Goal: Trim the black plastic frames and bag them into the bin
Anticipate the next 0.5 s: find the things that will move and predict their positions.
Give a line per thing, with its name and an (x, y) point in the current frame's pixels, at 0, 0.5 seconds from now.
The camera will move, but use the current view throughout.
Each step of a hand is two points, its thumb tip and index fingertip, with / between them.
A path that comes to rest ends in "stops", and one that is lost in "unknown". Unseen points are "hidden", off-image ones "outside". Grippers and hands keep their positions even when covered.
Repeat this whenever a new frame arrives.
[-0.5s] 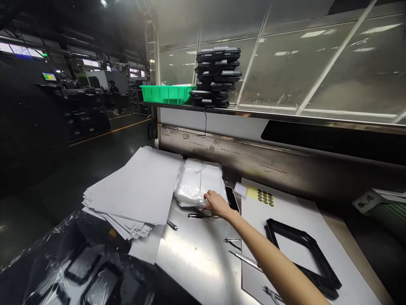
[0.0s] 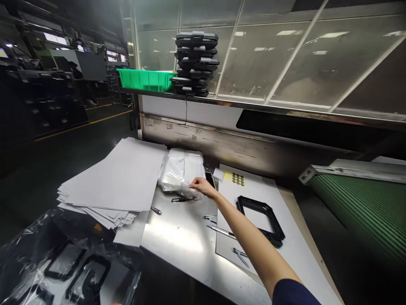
clear plastic bag: (189, 185) (192, 193)
right hand: (189, 184)/(189, 183) (180, 203)/(179, 207)

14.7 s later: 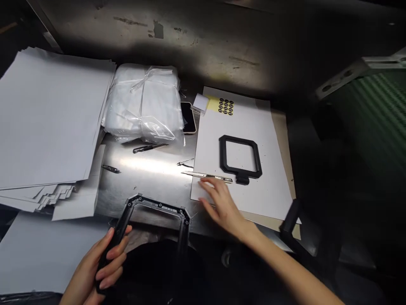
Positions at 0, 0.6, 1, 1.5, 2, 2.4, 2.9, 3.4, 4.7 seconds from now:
black plastic frame: (147, 252) (143, 239) (147, 232) (146, 230) (147, 231) (147, 229) (146, 229) (147, 229) (144, 229)
silver utility knife: (209, 177) (181, 191) (180, 201) (171, 199) (173, 203) (167, 200) (164, 199) (159, 200) (185, 188)
left hand: (118, 227)/(129, 227) (120, 225)/(131, 223) (126, 220)/(134, 222) stops
right hand: (200, 199)/(195, 186) (181, 191)/(177, 187) (172, 201)/(166, 202) (162, 198)/(157, 201) (163, 201)/(159, 207) (167, 202)/(165, 205) (158, 198)/(162, 205) (150, 200)/(155, 208) (144, 187)/(143, 196)

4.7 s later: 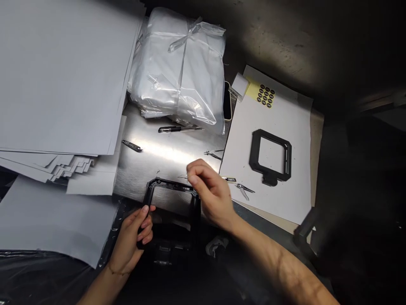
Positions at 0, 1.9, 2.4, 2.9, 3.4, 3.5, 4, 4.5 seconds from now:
black plastic frame: (170, 217) (140, 236) (187, 158) (182, 216) outside outside outside outside
clear plastic bag: hidden (193, 85) (220, 80) (278, 71) hidden outside outside (164, 303)
left hand: (149, 205)/(155, 207) (114, 215)/(114, 225) (208, 120)/(208, 118) (173, 153)/(174, 147) unknown
right hand: (191, 176)/(187, 186) (202, 88)/(199, 95) (225, 20)/(216, 38) (313, 42)/(290, 65) unknown

